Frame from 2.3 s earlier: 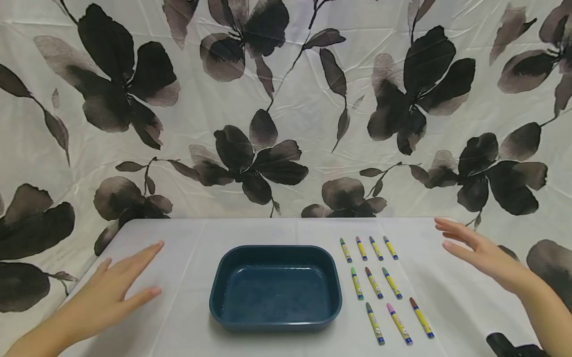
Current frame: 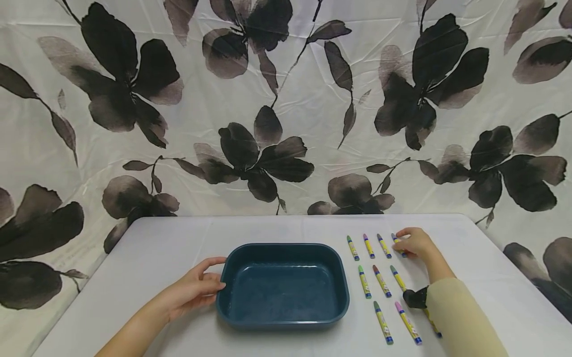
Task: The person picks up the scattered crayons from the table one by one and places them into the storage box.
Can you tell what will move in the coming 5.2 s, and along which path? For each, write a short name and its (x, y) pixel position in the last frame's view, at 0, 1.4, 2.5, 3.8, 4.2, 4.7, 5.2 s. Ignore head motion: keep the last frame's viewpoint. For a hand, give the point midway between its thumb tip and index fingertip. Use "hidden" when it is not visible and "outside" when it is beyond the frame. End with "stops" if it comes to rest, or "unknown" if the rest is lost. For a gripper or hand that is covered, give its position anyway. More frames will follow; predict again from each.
blue crayon with yellow wrapper: (399, 245) (397, 236) (375, 231) (328, 255) (308, 261) (294, 280) (290, 287)
right hand: (386, 241) (385, 231) (363, 226) (315, 248) (296, 256) (283, 273) (280, 280)

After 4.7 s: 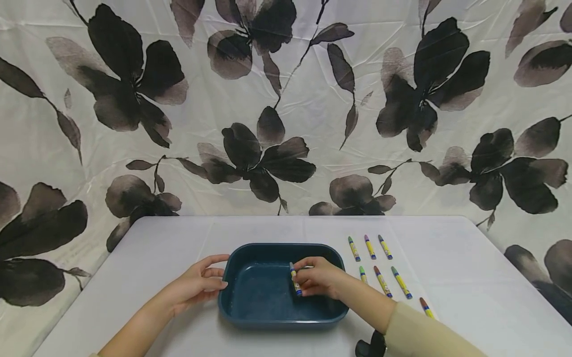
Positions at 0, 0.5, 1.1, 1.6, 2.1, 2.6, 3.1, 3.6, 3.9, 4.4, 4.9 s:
blue crayon with yellow wrapper: (296, 280) (292, 286) (287, 290) stops
right hand: (284, 273) (281, 280) (280, 277) (285, 265) (300, 251) (312, 244) (326, 235) (340, 229) (346, 230) (362, 222) (372, 229)

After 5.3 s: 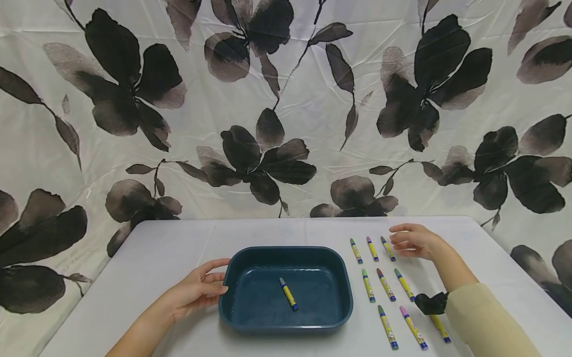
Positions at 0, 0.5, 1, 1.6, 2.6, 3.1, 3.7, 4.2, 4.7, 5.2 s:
gray crayon with yellow wrapper: (388, 249) (388, 249) (386, 249) (385, 248) (377, 236) (365, 234) (341, 244) (315, 260) (302, 276) (295, 284)
right hand: (379, 235) (381, 240) (377, 242) (375, 244) (367, 231) (355, 231) (331, 240) (305, 254) (291, 271) (284, 278)

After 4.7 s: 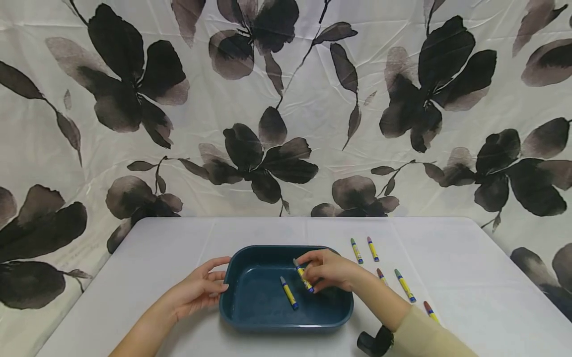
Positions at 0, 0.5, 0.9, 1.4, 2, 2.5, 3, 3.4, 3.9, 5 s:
gray crayon with yellow wrapper: (304, 276) (297, 283) (294, 287) stops
right hand: (292, 270) (285, 277) (282, 280) (282, 283) (287, 274) (295, 260) (323, 236) (349, 228) (364, 228) (376, 235)

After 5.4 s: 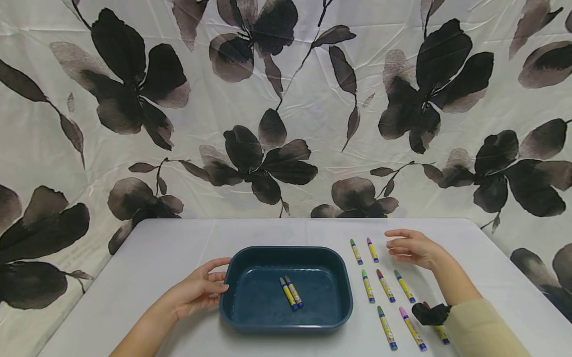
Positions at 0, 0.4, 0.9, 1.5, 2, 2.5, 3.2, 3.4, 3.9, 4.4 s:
purple crayon with yellow wrapper: (373, 250) (373, 250) (373, 250) (374, 249) (373, 250) (373, 244) (360, 238) (354, 240) (346, 243) (337, 247)
right hand: (373, 239) (371, 240) (365, 243) (361, 246) (360, 247) (360, 240) (347, 234) (342, 235) (334, 238) (324, 241)

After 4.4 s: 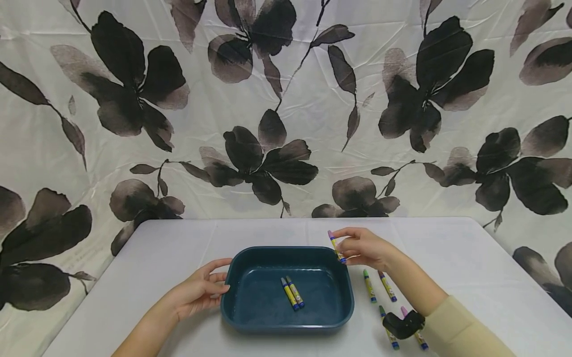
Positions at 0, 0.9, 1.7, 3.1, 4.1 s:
purple crayon with yellow wrapper: (337, 247) (317, 260) (302, 279) (298, 289) (298, 289)
right hand: (325, 241) (306, 253) (291, 273) (292, 265) (320, 246)

